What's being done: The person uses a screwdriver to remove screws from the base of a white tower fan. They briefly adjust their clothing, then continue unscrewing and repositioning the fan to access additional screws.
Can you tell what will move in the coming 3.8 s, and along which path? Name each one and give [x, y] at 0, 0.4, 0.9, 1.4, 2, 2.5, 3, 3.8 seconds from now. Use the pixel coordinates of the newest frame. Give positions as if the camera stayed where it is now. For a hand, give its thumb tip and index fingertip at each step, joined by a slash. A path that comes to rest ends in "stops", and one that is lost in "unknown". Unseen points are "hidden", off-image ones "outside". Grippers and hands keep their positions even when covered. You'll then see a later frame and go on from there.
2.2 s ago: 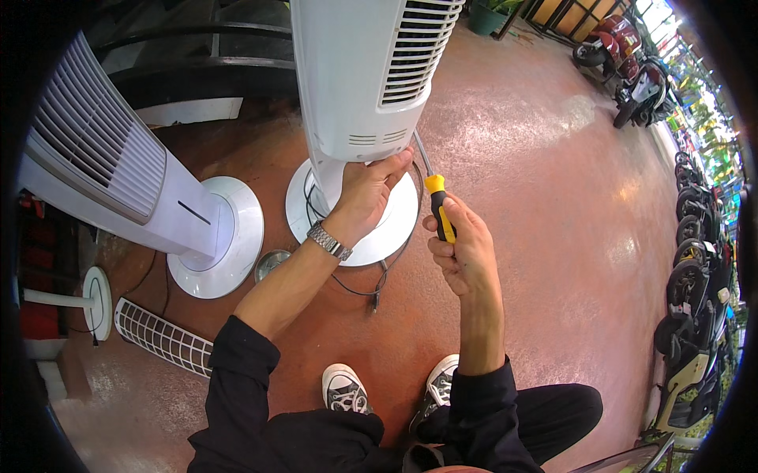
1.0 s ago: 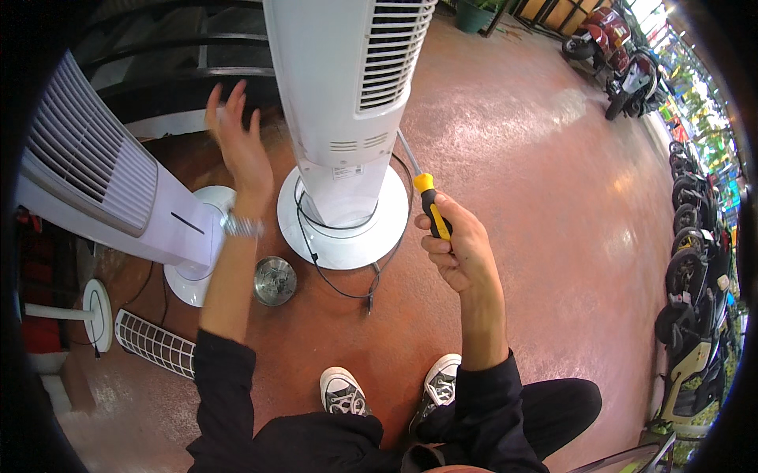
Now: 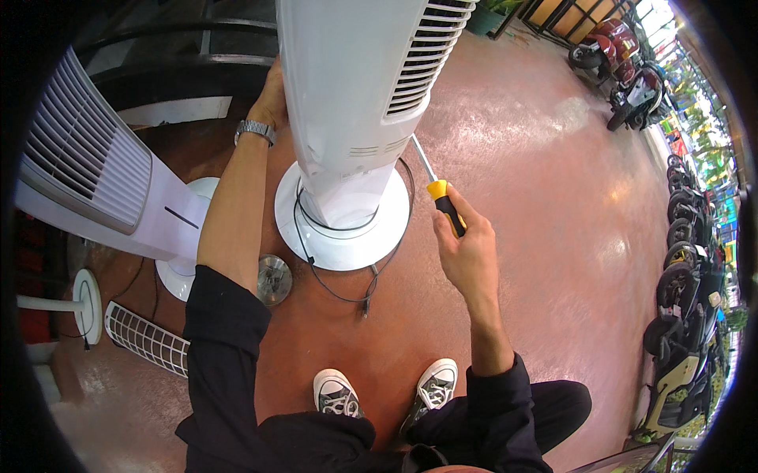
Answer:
white tower fan: [355, 106] [371, 94] stops
left hand: [292, 43]/[314, 47] [268, 152]/[270, 151] [441, 173]/[444, 173] [430, 180]/[434, 175] [431, 182]/[432, 172] [428, 177]/[432, 171] [437, 183]/[439, 179] [436, 190]/[435, 188]
right hand: [439, 213]/[448, 188] [447, 212]/[449, 191] [435, 220]/[445, 201] [433, 236]/[451, 216] [430, 238]/[459, 218] [439, 240]/[460, 221] [444, 238]/[461, 225] [431, 250]/[453, 228]

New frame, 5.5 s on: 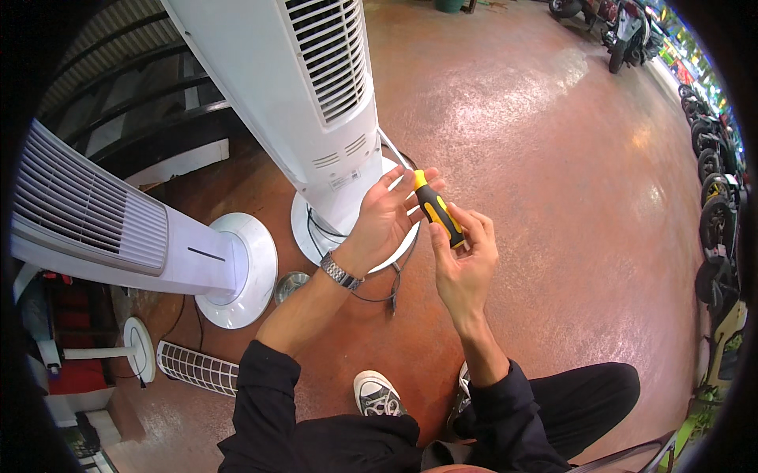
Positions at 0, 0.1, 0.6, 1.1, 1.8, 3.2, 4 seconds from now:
yellow and black screwdriver: [420, 183] [423, 184] [421, 180] [428, 190] [441, 216] [431, 207] [426, 176]
white tower fan: [304, 106] [304, 106] [304, 106] [304, 106] [304, 106] [322, 138] [317, 137]
left hand: [410, 171]/[418, 168] [415, 171]/[421, 171] [411, 170]/[406, 162] [417, 177]/[421, 163] [437, 206]/[435, 190] [251, 133]/[231, 78] [251, 134]/[234, 93]
right hand: [431, 230]/[449, 206] [430, 231]/[448, 203] [429, 230]/[447, 199] [440, 240]/[453, 217] [452, 264]/[465, 244] [474, 219]/[445, 229] [455, 185]/[437, 185]

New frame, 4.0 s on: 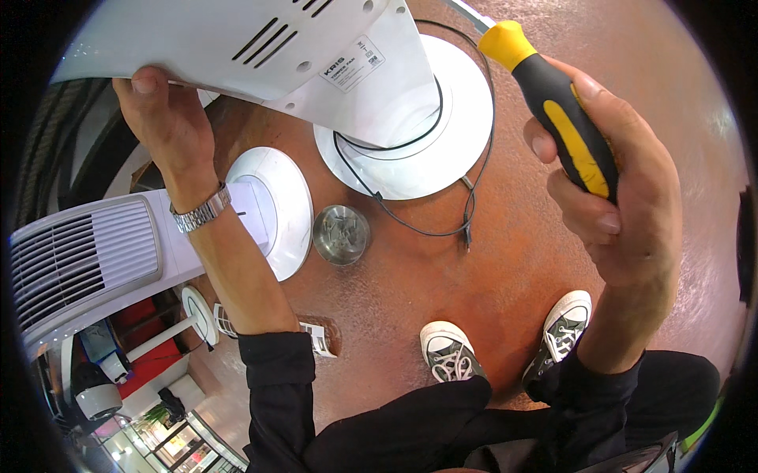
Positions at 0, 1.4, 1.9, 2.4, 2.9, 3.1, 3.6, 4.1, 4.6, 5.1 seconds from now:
yellow and black screwdriver: [512, 52] [495, 44] [507, 48] [512, 57] [508, 73] [496, 54] [497, 58] [495, 58] [494, 59] [501, 56]
white tower fan: [278, 30] [325, 117] stops
left hand: [144, 86]/[142, 43] [325, 113]/[282, 92] [464, 15]/[481, 14] [491, 15]/[501, 16] [514, 10]/[514, 19] [474, 3]/[484, 7] [475, 6]/[484, 3] [463, 11]/[490, 12] outside outside
right hand: [585, 73]/[531, 71] [520, 110]/[514, 49] [532, 130]/[582, 62] [544, 176]/[595, 122] [571, 173]/[599, 136] [574, 170]/[608, 121] [566, 172]/[614, 120] [573, 172]/[603, 122] [564, 170]/[602, 115] [577, 159]/[602, 110]

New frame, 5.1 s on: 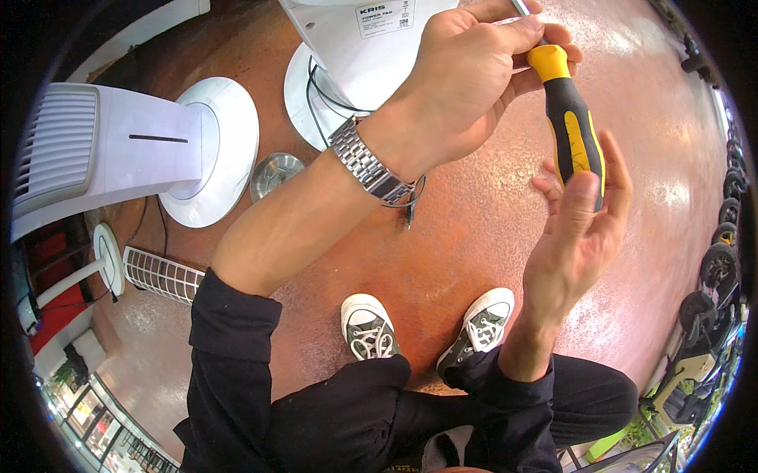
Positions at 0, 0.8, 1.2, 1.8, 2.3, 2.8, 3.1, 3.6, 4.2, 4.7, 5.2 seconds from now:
yellow and black screwdriver: [551, 66] [543, 73] [546, 121] [535, 150] [553, 166] [534, 168] [583, 173] stops
left hand: [535, 9]/[549, 17] [509, 6]/[521, 9] [527, 42]/[543, 39] [474, 17]/[498, 24] [366, 130]/[365, 114] [400, 119]/[400, 123] [370, 111]/[366, 109] [363, 105]/[364, 103] [357, 102]/[362, 103] [362, 96]/[354, 98] [584, 453]/[538, 467]
right hand: [576, 161]/[595, 136] [542, 161]/[580, 136] [537, 204]/[575, 183] [550, 222]/[573, 201] [575, 191]/[567, 188] [547, 187]/[554, 183] [679, 284]/[680, 254] outside/[533, 453] outside/[546, 472] outside outside/[593, 453]

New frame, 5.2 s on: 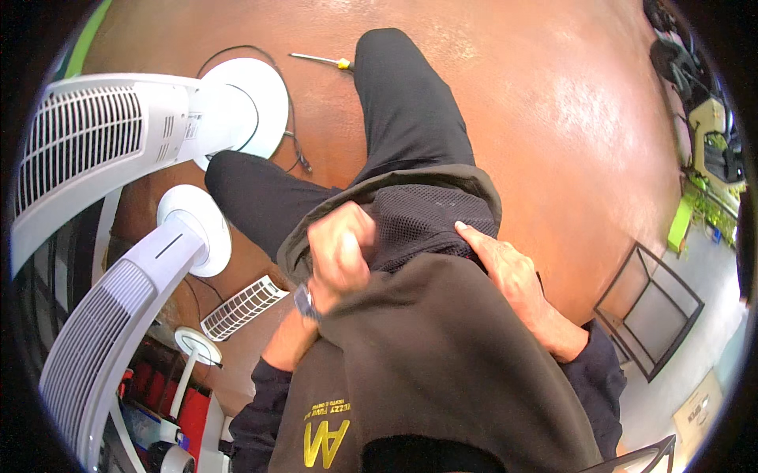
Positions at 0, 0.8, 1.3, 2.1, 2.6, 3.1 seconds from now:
left hand: [352, 228]/[355, 249] [409, 255]/[393, 238] [435, 247]/[440, 228] [449, 234]/[460, 208] [438, 242]/[426, 239] [432, 235]/[428, 227]
right hand: [465, 277]/[464, 228] [479, 263]/[480, 223] [484, 265]/[504, 215] [478, 250]/[493, 200] [475, 275]/[492, 228] [472, 274]/[482, 226]

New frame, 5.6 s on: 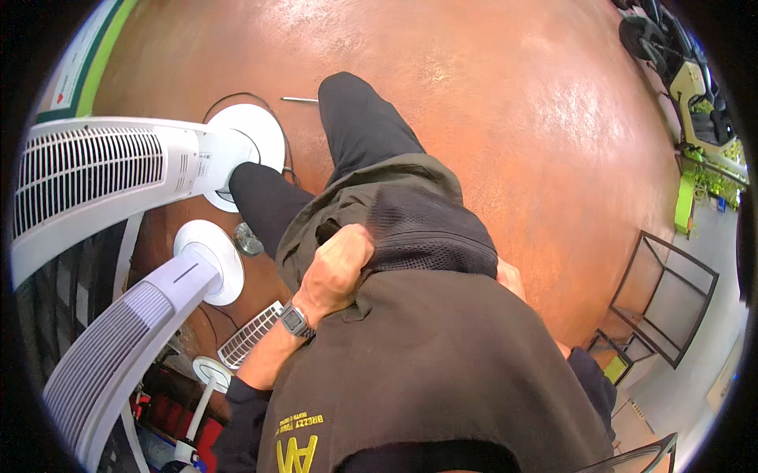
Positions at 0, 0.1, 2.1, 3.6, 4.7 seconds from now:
left hand: [357, 253]/[355, 248] [366, 253]/[364, 250] [417, 281]/[396, 242] [227, 231]/[243, 243] [367, 314]/[362, 326]
right hand: [447, 264]/[465, 242] [455, 264]/[476, 242] [435, 274]/[465, 252] [313, 183]/[308, 168] [409, 232]/[422, 223]

